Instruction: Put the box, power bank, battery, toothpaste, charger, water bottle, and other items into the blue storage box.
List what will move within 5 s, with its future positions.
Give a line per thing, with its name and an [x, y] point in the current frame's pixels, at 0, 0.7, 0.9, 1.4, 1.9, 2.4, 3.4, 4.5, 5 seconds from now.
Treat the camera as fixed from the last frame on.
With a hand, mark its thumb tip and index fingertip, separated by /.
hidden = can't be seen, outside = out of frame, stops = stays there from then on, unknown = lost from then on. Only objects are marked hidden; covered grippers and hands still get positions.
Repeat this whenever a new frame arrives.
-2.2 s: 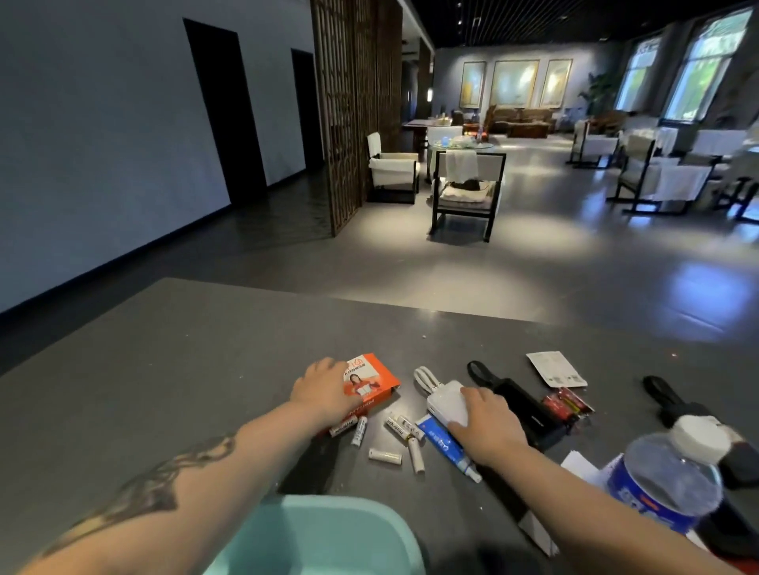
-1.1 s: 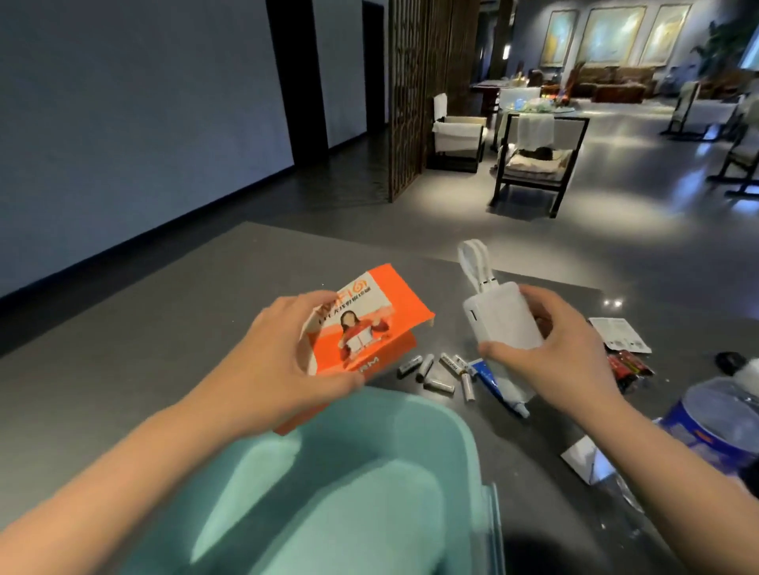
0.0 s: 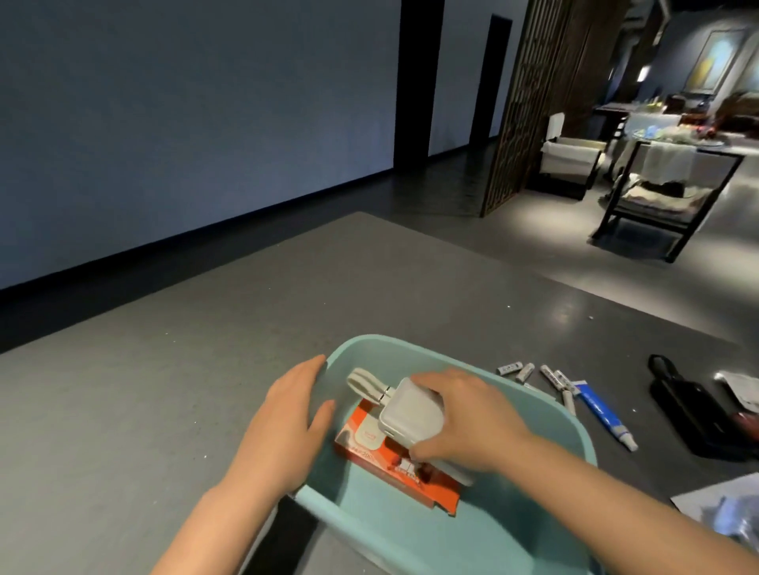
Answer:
white power bank: [421, 424] [414, 436] [432, 446] [432, 446] [432, 446] [432, 446] [432, 446] [431, 445] [421, 444]
black Anker power bank: [700, 415] [700, 415] [700, 415] [700, 415] [706, 413] [673, 420] [479, 352] [506, 383] [505, 379]
left hand: [332, 398]/[326, 350] [340, 401]/[332, 352] [388, 407]/[381, 359] [594, 382]/[582, 343] [606, 367]/[608, 342] [602, 363]/[607, 337] [488, 360]/[484, 353] [428, 479]/[449, 413] [455, 453]/[415, 399]
right hand: [406, 454]/[406, 378] [398, 460]/[403, 391] [448, 427]/[440, 373] [658, 426]/[656, 387] [656, 393]/[684, 377] [646, 396]/[697, 393] [499, 324]/[537, 305] [519, 434]/[507, 360] [520, 431]/[513, 360]

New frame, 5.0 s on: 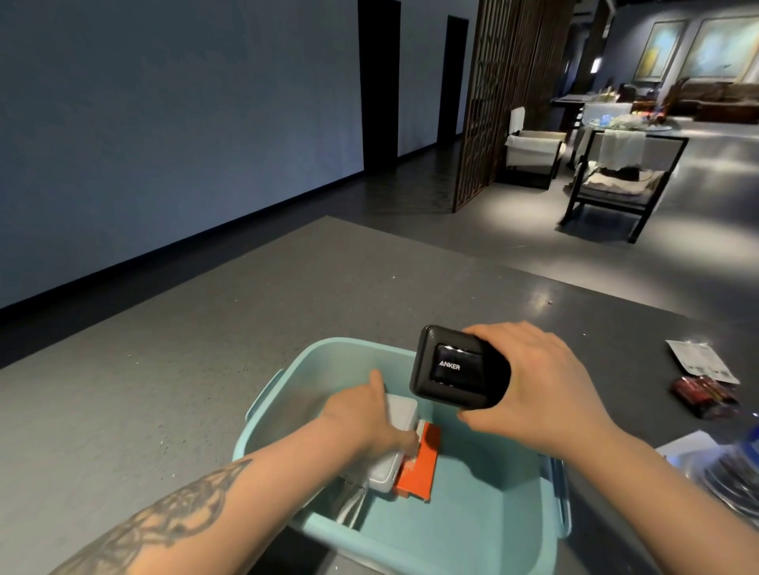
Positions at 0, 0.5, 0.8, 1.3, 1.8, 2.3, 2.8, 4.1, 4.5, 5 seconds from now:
white power bank: [389, 439] [382, 460] [385, 450] [374, 432] [341, 434] stops
black Anker power bank: [460, 368] [456, 374] [462, 376] [440, 384] [372, 403] [350, 402] [361, 396] hidden hidden hidden
pair of white batteries: [528, 384] [528, 384] [528, 384] [528, 384] [528, 384] [528, 384] [528, 384] [508, 385] [522, 383] [526, 393]
left hand: [420, 444]/[381, 396] [361, 453]/[427, 438] [365, 469]/[407, 419] [365, 464]/[367, 410] [317, 407]/[324, 370] [322, 413]/[326, 382] [327, 406]/[339, 387] [473, 375]/[500, 358] [474, 380]/[499, 359] [482, 385]/[499, 363]
right hand: [469, 415]/[460, 348] [459, 422]/[455, 356] [464, 427]/[460, 360] [443, 433]/[439, 369] [373, 444]/[381, 396] [354, 438]/[363, 396] [373, 427]/[380, 374] [506, 376]/[513, 378] [520, 385]/[533, 388] [520, 414]/[521, 368]

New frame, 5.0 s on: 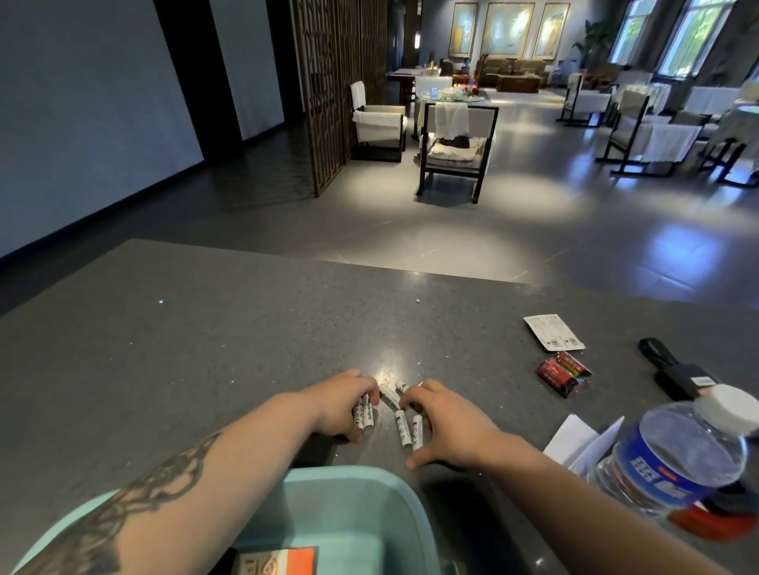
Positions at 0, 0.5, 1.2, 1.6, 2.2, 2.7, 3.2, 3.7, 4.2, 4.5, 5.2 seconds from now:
pair of white batteries: [364, 411] [369, 415] [320, 459] outside [295, 563] [354, 555] [333, 554] stops
pair of white batteries: [410, 430] [406, 432] [409, 434] [361, 533] [355, 561] [375, 561] stops
white battery: [390, 395] [390, 395] [390, 395] [390, 395] [390, 395] [390, 395] [390, 395] [397, 396] [394, 391] [359, 390] outside
white battery: [404, 390] [404, 390] [404, 390] [404, 390] [404, 390] [404, 390] [404, 390] [409, 392] [412, 390] [422, 401] outside
left hand: [361, 439]/[376, 401] [372, 441]/[378, 402] [332, 517]/[334, 445] outside outside/[311, 547] outside/[369, 537] [356, 426]/[332, 422] [410, 419]/[384, 373] [404, 402]/[386, 375] [376, 422]/[370, 369] outside/[331, 551]
right hand: [408, 469]/[400, 404] [398, 458]/[396, 412] [396, 515]/[397, 436] outside/[342, 540] outside/[335, 545] [422, 510]/[414, 509] [467, 425]/[453, 410] [425, 401]/[400, 365] [412, 404]/[406, 369] [410, 438]/[423, 391] [354, 569]/[343, 565]

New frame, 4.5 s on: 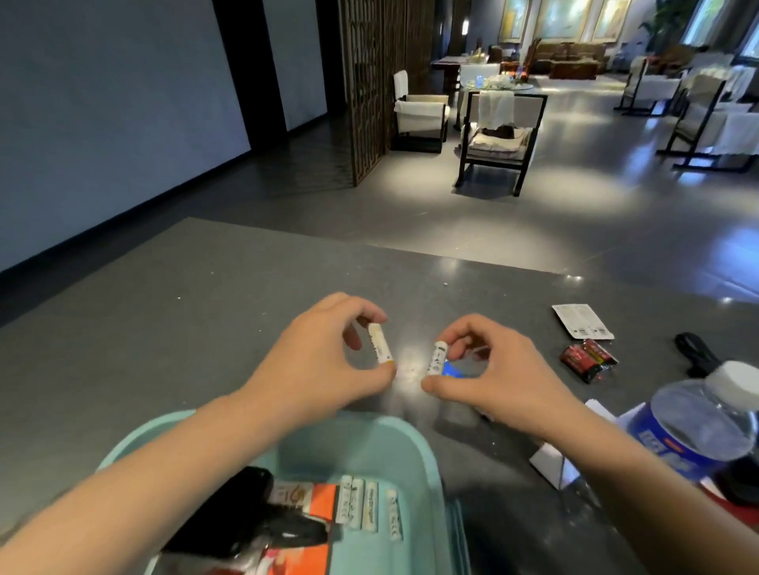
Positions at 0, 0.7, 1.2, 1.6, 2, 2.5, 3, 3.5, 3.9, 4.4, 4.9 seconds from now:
white battery: [379, 344] [351, 515] hidden hidden hidden hidden hidden [345, 562] hidden hidden hidden
white battery: [436, 360] [367, 523] hidden hidden hidden hidden hidden [357, 562] hidden hidden hidden
blue toothpaste tube: [455, 375] [455, 375] [455, 375] [473, 394] [470, 401] [446, 398] [444, 380] [278, 397] [185, 483] [182, 529] [261, 457]
folded white paper: [569, 445] [569, 445] [569, 445] [575, 441] [558, 424] [521, 405] [515, 397] [411, 412] [267, 459] [201, 459] [253, 481]
left hand: [393, 373]/[391, 327] [361, 537]/[349, 487] [409, 512]/[407, 480] [496, 404]/[493, 374] [495, 425]/[467, 382] [464, 414]/[446, 370] [456, 395]/[443, 385] [279, 457]/[243, 442] [163, 562]/[120, 562] outside [236, 515]/[216, 495]
right hand: [423, 390]/[439, 352] [368, 500]/[359, 495] [486, 532]/[473, 496] [562, 486]/[554, 410] [498, 524]/[515, 482] [497, 450]/[518, 433] [522, 426]/[534, 413] [422, 462]/[399, 463] [326, 454]/[324, 450] [287, 483]/[274, 482] [293, 431]/[281, 451]

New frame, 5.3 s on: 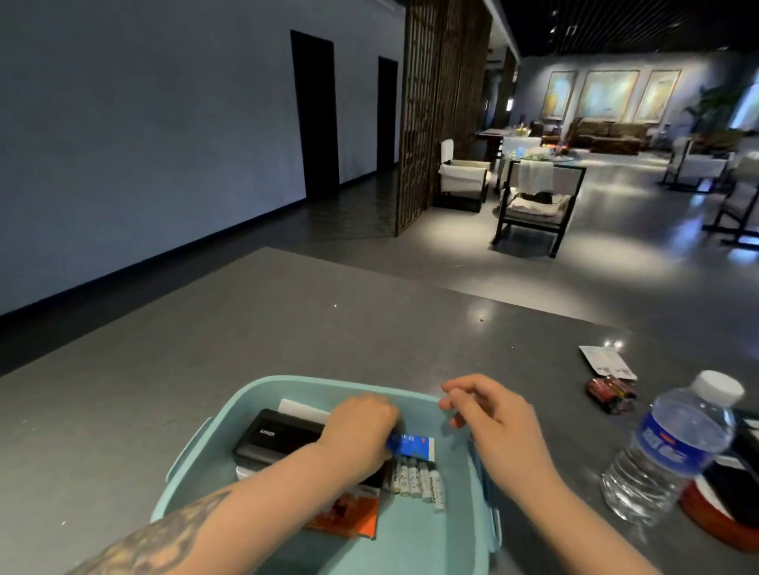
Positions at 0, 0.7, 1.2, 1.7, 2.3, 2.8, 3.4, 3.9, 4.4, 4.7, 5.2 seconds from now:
blue toothpaste tube: [406, 446] hidden hidden hidden hidden [404, 478] stops
small black device with white label: [752, 488] [752, 488] [752, 488] outside outside outside [335, 510] [205, 462] [134, 494] [202, 464] [248, 468]
small black device with glossy face: outside outside outside outside outside outside [430, 484] [307, 519] [255, 558] stops
left hand: [383, 437]/[393, 422] [544, 424]/[532, 416] outside outside outside/[758, 447] outside outside/[340, 440] [254, 501]/[199, 409] [189, 524]/[119, 437] [252, 504]/[200, 411] [275, 508]/[220, 415]
right hand: [454, 392]/[444, 393] [548, 448]/[536, 432] outside outside outside outside [406, 562]/[400, 430] [337, 573]/[259, 490] [304, 566]/[219, 553] [295, 475]/[256, 471] [278, 481]/[272, 469]

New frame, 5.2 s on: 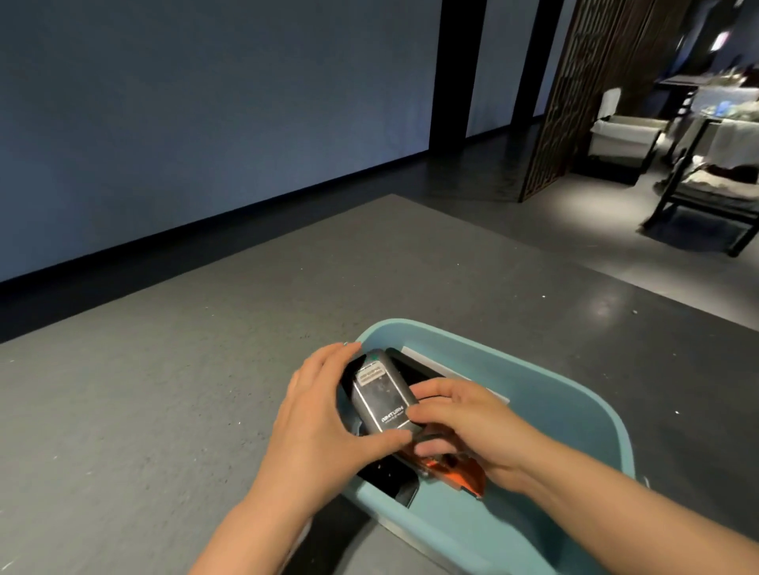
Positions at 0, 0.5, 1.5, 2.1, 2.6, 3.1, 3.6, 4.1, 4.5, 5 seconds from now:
small black device with white label: [382, 397] [384, 469] [379, 461] hidden hidden hidden hidden [347, 444] [347, 444] hidden
red ribbon spool: outside outside outside outside outside outside outside outside [476, 480] [387, 426]
black power bank with stickers: outside outside outside outside outside outside outside outside [695, 524] [510, 410]
left hand: [411, 442]/[370, 344] [350, 435]/[349, 401] [360, 434]/[357, 399] outside outside outside outside outside outside/[510, 423] [428, 499]/[390, 364]
right hand: [408, 417]/[401, 404] [400, 471]/[393, 463] [389, 487]/[370, 439] outside outside outside outside unknown

